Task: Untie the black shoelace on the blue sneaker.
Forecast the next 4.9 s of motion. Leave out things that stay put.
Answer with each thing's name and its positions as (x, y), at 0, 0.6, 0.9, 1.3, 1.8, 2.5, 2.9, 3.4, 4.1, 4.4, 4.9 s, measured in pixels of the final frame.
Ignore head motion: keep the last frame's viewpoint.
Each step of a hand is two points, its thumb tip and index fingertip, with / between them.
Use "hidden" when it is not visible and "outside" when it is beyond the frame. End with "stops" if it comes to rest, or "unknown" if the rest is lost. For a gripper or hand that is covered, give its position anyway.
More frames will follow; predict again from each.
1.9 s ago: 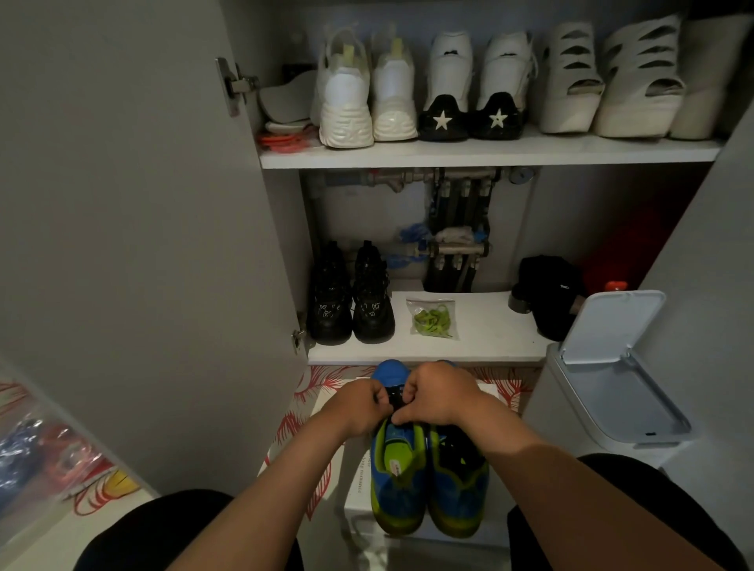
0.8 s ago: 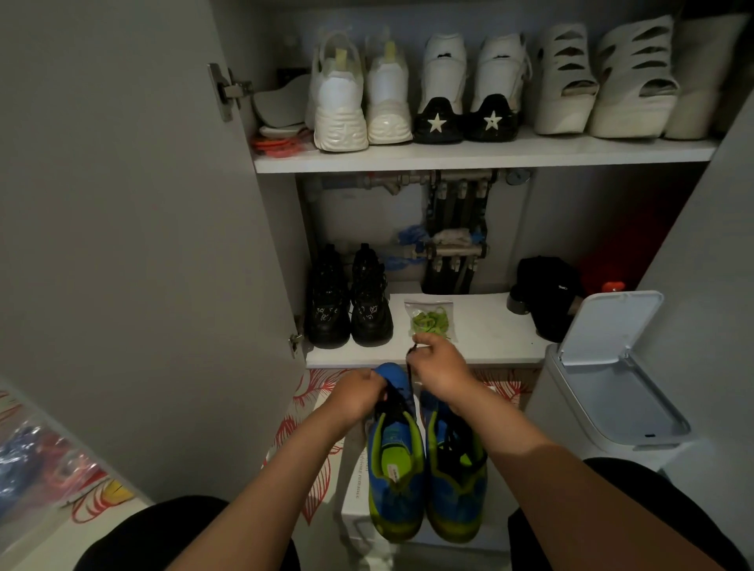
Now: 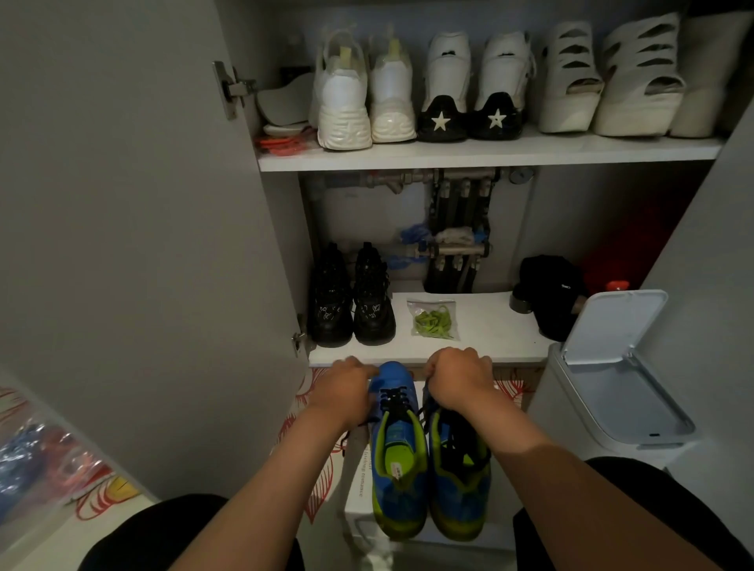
black shoelace: (395, 401) (400, 400) (396, 399) (392, 400) (392, 400) (392, 401) (384, 398) (391, 400) (373, 409) (377, 404) (390, 403)
left hand: (372, 392)/(377, 365) (397, 413)/(389, 413) (379, 392)/(386, 389) (369, 381)/(382, 390) (390, 379)/(391, 389) (401, 385)/(402, 383) (363, 366)/(367, 378) (389, 394)/(405, 378) (337, 376)/(332, 357) (371, 399)/(378, 402) (383, 429)/(385, 414)
right hand: (437, 379)/(427, 372) (415, 402)/(416, 411) (407, 414)/(410, 410) (412, 412)/(412, 408) (409, 414)/(409, 404) (398, 401)/(405, 403) (404, 420)/(406, 415) (397, 404)/(411, 413) (398, 419)/(391, 410) (394, 408)/(398, 415) (406, 388)/(406, 395)

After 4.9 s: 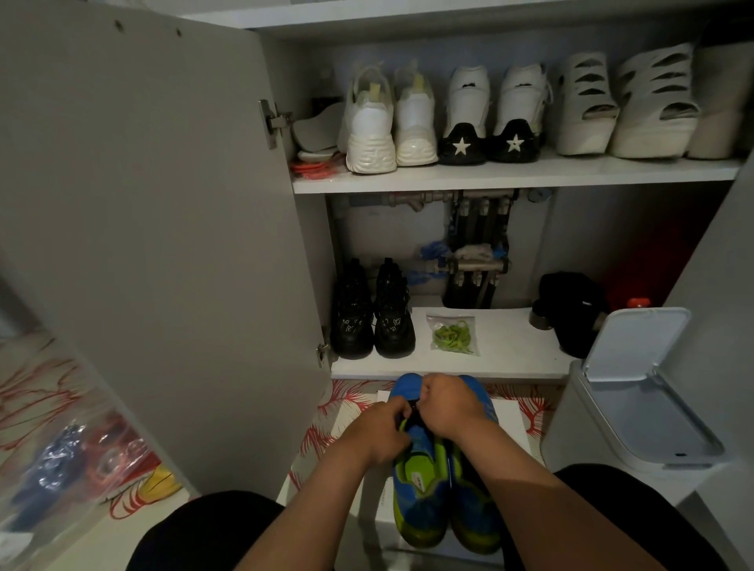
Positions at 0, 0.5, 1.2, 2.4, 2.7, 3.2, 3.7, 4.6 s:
black shoelace: (412, 413) (421, 406) (422, 407) (419, 408) (431, 412) (423, 409) stops
left hand: (406, 438)/(407, 423) (413, 412)/(408, 419) (412, 417)/(406, 425) (414, 423)/(411, 420) (401, 423)/(416, 411) (415, 420)/(418, 418) (398, 407)/(406, 408) (420, 407)/(423, 406)
right hand: (428, 399)/(428, 405) (420, 412)/(408, 409) (434, 393)/(420, 374) (434, 396)/(427, 403) (468, 370)/(455, 357) (442, 412)/(439, 421) (421, 420)/(432, 419) (430, 419)/(427, 412)

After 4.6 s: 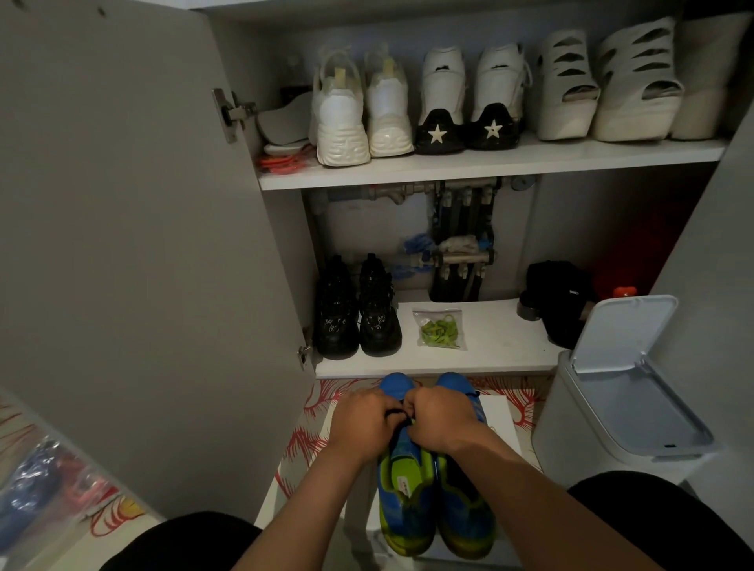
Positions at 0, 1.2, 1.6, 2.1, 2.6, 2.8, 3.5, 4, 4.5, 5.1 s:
black shoelace: (402, 414) (385, 405) (395, 409) (382, 417) (376, 427) (383, 416) (395, 417) (395, 411) (407, 399) (397, 410)
left hand: (404, 410)/(407, 408) (344, 368)/(356, 375) (386, 408)/(406, 393) (339, 367)/(350, 377) (333, 408)/(334, 385) (365, 406)/(377, 408) (391, 434)/(394, 422) (390, 416)/(395, 429) (391, 421)/(386, 434) (394, 422)/(388, 432)
right hand: (414, 422)/(411, 415) (410, 416)/(408, 418) (402, 410)/(401, 415) (408, 412)/(404, 421) (409, 421)/(393, 409) (408, 422)/(402, 416) (405, 399)/(405, 405) (406, 412)/(385, 405) (433, 375)/(428, 370) (414, 409)/(411, 417)

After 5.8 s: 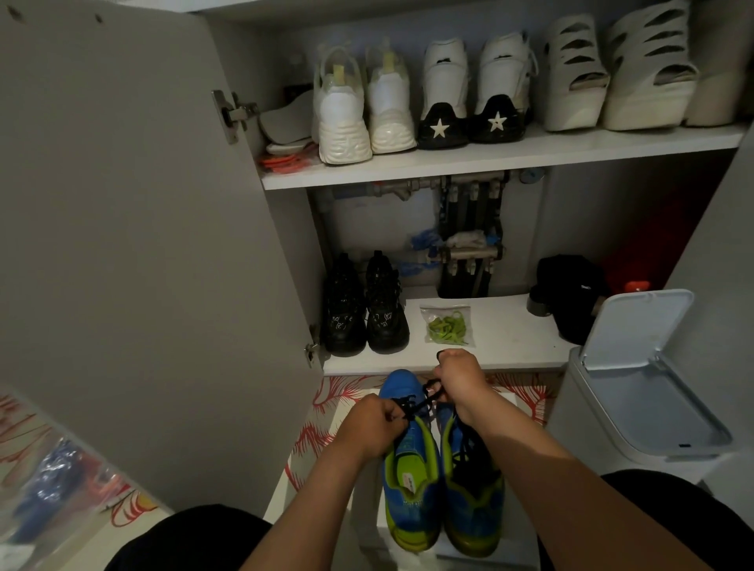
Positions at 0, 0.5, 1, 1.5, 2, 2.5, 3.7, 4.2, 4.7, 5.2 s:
black shoelace: (419, 401) (406, 409) (413, 406) (412, 404) (399, 405) (387, 411) (380, 405) (381, 395) (378, 391) (378, 409)
left hand: (404, 420)/(397, 432) (398, 426)/(399, 429) (401, 425)/(411, 407) (399, 406)/(399, 403) (382, 406)/(388, 401) (392, 419)/(390, 416) (373, 364)/(376, 372) (371, 380)/(396, 365) (349, 359)/(356, 368) (352, 385)/(370, 347)
right hand: (443, 363)/(434, 363) (423, 380)/(427, 385) (426, 398)/(412, 387) (429, 413)/(424, 417) (414, 421)/(407, 415) (393, 411)/(401, 415) (391, 403)/(403, 405) (380, 394)/(389, 397) (394, 406)/(405, 401) (397, 397)/(409, 405)

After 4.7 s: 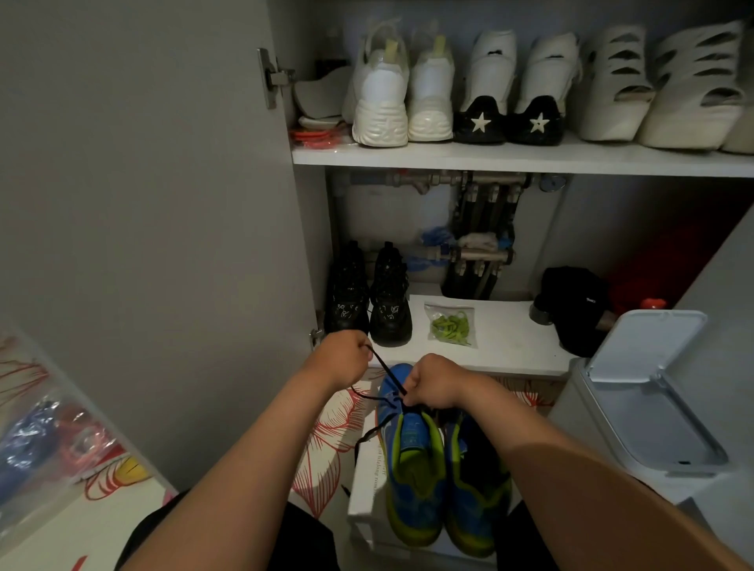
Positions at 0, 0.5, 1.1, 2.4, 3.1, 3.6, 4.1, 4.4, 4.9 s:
black shoelace: (390, 383) (388, 401) (396, 387) (401, 402) (407, 402) (418, 384) (411, 394) (417, 377) (415, 388)
left hand: (364, 347)/(370, 357) (365, 374)/(384, 338) (402, 380)/(405, 372) (407, 422)/(400, 400) (402, 417)/(404, 407) (406, 409)/(401, 402) (407, 402)/(403, 406) (408, 405)/(399, 412) (409, 380)/(402, 388)
right hand: (405, 399)/(414, 395) (408, 391)/(421, 400) (398, 378)/(399, 383) (413, 394)/(407, 397) (419, 406)/(417, 407) (442, 361)/(440, 354) (416, 391)/(408, 387) (431, 337)/(429, 350) (423, 368)/(423, 355)

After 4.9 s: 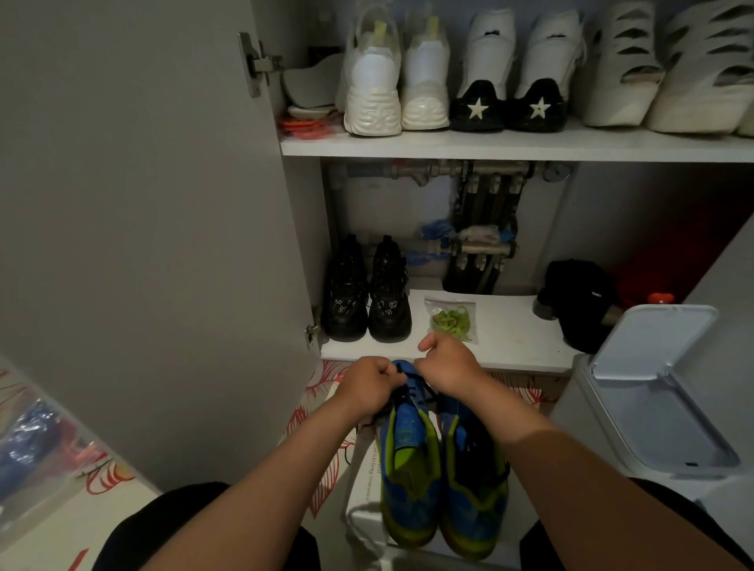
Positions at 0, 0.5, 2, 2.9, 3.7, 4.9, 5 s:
black shoelace: (410, 386) (407, 393) (425, 380) (405, 397) (400, 393) (395, 379) (383, 368)
left hand: (404, 378)/(396, 387) (402, 391)/(395, 374) (390, 409)/(406, 397) (389, 391)/(392, 385) (407, 381)/(413, 380) (376, 349)/(387, 357) (349, 332)/(362, 331)
right hand: (418, 365)/(418, 353) (414, 387)/(419, 398) (454, 350)/(446, 340) (417, 401)/(411, 393) (408, 385)/(409, 391) (409, 407)/(412, 406) (412, 405)/(413, 405)

